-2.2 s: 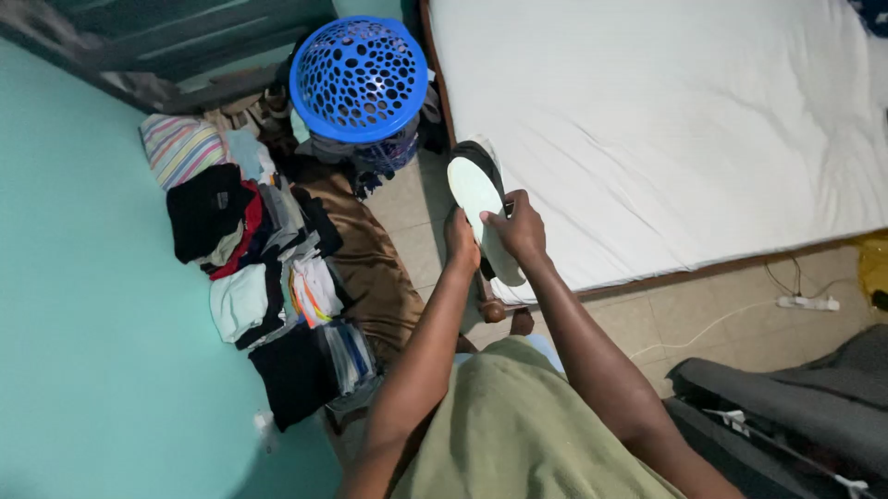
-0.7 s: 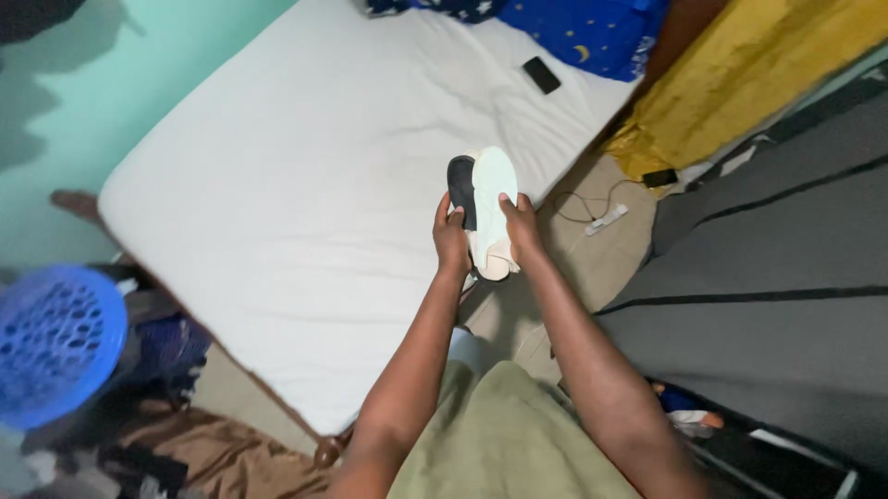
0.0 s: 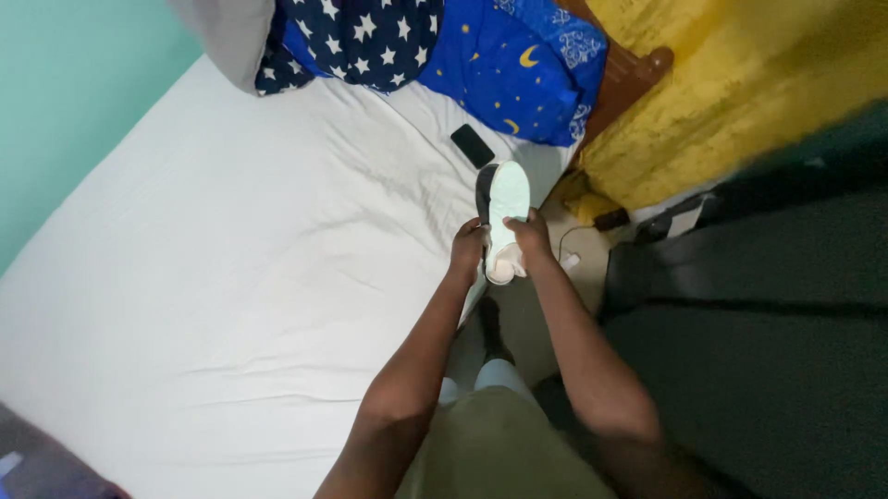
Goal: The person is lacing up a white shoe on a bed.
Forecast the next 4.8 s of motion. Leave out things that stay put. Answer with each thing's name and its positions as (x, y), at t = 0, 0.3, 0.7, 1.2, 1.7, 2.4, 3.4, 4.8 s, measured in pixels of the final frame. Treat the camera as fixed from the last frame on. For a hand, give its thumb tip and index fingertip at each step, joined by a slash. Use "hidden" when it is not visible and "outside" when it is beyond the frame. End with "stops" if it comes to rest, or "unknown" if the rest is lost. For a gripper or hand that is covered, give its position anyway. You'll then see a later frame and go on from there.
stack of insoles: (504, 219) (488, 174) (460, 141) (458, 125) (458, 125) hidden hidden hidden
left hand: (486, 227)/(488, 221) (477, 180)/(471, 176) (455, 150)/(449, 148) (400, 163)/(392, 183) (324, 342)/(327, 349) outside outside outside
right hand: (506, 218)/(508, 206) (489, 174)/(492, 170) (459, 140)/(459, 135) (432, 130)/(435, 141) (321, 275)/(322, 277) outside outside outside

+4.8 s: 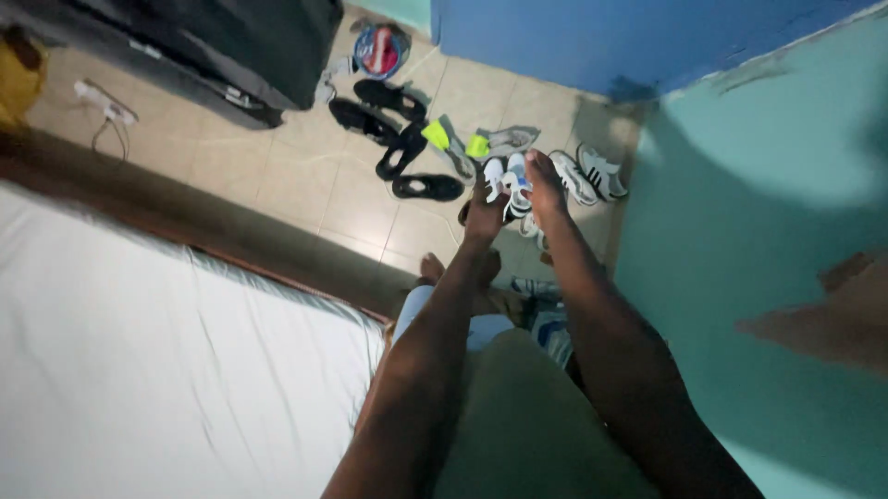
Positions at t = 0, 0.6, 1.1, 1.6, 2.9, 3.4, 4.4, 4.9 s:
white sneaker with black stripes: (494, 182) (494, 182) (494, 182) (494, 182) (496, 185) (455, 172) (100, 252) outside
left hand: (505, 193)/(477, 167) (499, 231)/(476, 211) (524, 234)/(502, 219) (507, 212)/(492, 192) (503, 217)/(503, 212) (468, 209)/(467, 195) (94, 286)/(44, 299) outside
right hand: (529, 158)/(529, 153) (538, 190)/(537, 189) (544, 203)/(541, 202) (509, 190)/(510, 189) (512, 207)/(519, 190) (470, 177)/(478, 172) (142, 261)/(112, 244) outside

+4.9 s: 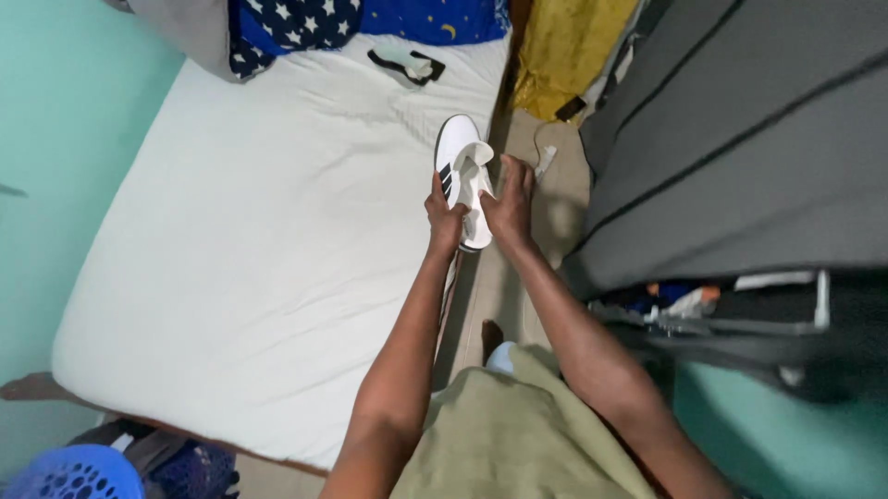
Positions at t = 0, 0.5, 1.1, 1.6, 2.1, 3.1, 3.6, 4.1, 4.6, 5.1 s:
white sneaker with black stripes: (463, 180) (440, 70) outside outside (364, 1) outside outside outside outside outside
white shoelace: hidden hidden hidden outside outside hidden hidden hidden outside (341, 18)
left hand: (464, 210)/(434, 175) (457, 113)/(417, 86) (428, 36)/(397, 15) (398, 4)/outside (383, 57)/(343, 42) (352, 46)/(327, 23) (350, 48)/(310, 20) (345, 23)/(320, 50) (363, 41)/(328, 57) (361, 35)/(329, 52)
right hand: (481, 193)/(504, 156) (457, 99)/(443, 92) (427, 27)/(422, 19) outside outside (363, 27)/(343, 16) (351, 4)/outside (362, 21)/(338, 1) outside outside

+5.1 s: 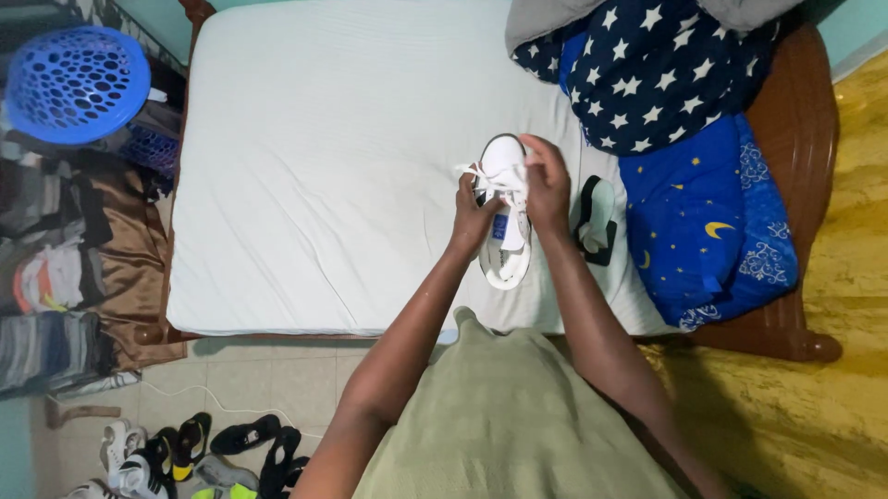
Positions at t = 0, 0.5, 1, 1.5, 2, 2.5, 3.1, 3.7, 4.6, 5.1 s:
white sneaker with black stripes: (505, 212) (507, 205) (458, 210) (379, 211) (355, 224) (337, 216) (345, 219) (343, 217) (348, 212) (351, 210)
white shoelace: (499, 179) (515, 188) (495, 192) (410, 188) (377, 204) (364, 217) (390, 235) (376, 227) (385, 230) (389, 236)
left hand: (502, 202)/(478, 172) (502, 195)/(476, 155) (467, 217)/(436, 188) (399, 228)/(374, 202) (375, 236)/(350, 222) (458, 279)/(462, 265) (379, 232)/(382, 229) (366, 233)/(365, 226) (374, 233)/(372, 229) (376, 231)/(374, 227)
right hand: (531, 163)/(525, 137) (536, 195)/(531, 183) (528, 160)/(522, 154) (440, 171)/(441, 171) (399, 199)/(404, 197) (415, 169)/(419, 166) (405, 208)/(408, 203) (383, 221)/(385, 220) (388, 225)/(388, 226) (389, 231)/(394, 233)

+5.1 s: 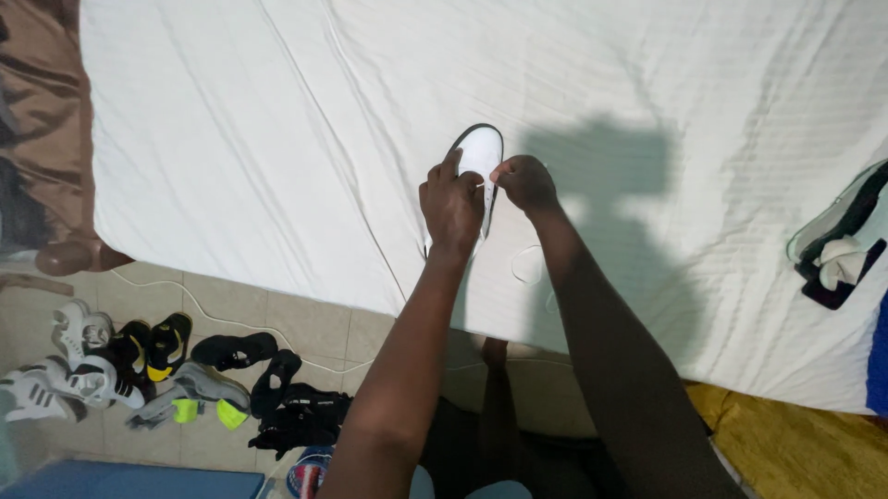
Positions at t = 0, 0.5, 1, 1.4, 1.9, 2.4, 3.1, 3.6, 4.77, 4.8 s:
white sneaker with black stripes: (475, 183) (470, 201) (468, 200) (474, 195) (461, 199) (462, 200) (463, 196) stops
white shoelace: (487, 183) (484, 182) (468, 175) (470, 180) (474, 186) (461, 181) (479, 194) (473, 186) stops
left hand: (480, 190)/(479, 182) (466, 178)/(460, 175) (462, 190)/(458, 157) (469, 187)/(458, 161) (450, 189)/(457, 163) (461, 187)/(460, 163) (461, 187)/(459, 165) (461, 184)/(462, 165) stops
right hand: (491, 176)/(496, 178) (485, 187)/(486, 169) (468, 170)/(466, 170) (480, 153)/(476, 155) (472, 187)/(477, 187) (464, 175)/(469, 171) (473, 195)/(475, 191) (473, 182)/(477, 183) stops

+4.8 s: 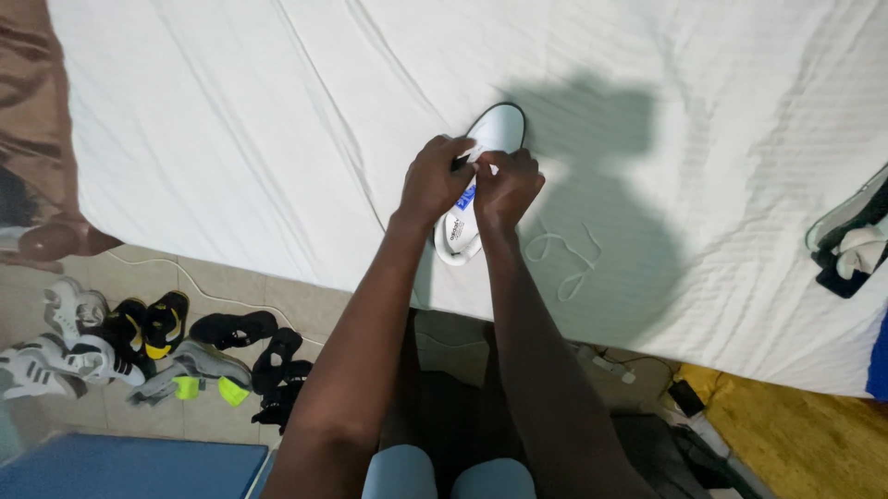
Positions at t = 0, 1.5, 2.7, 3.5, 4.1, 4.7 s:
white sneaker with black stripes: (475, 183) (564, 225) outside outside outside outside
white shoelace: (481, 165) (623, 268) hidden hidden outside hidden
left hand: (474, 163)/(473, 142) (518, 173)/(528, 178) outside outside outside outside
right hand: (479, 162)/(483, 159) (645, 276)/(649, 247) unknown

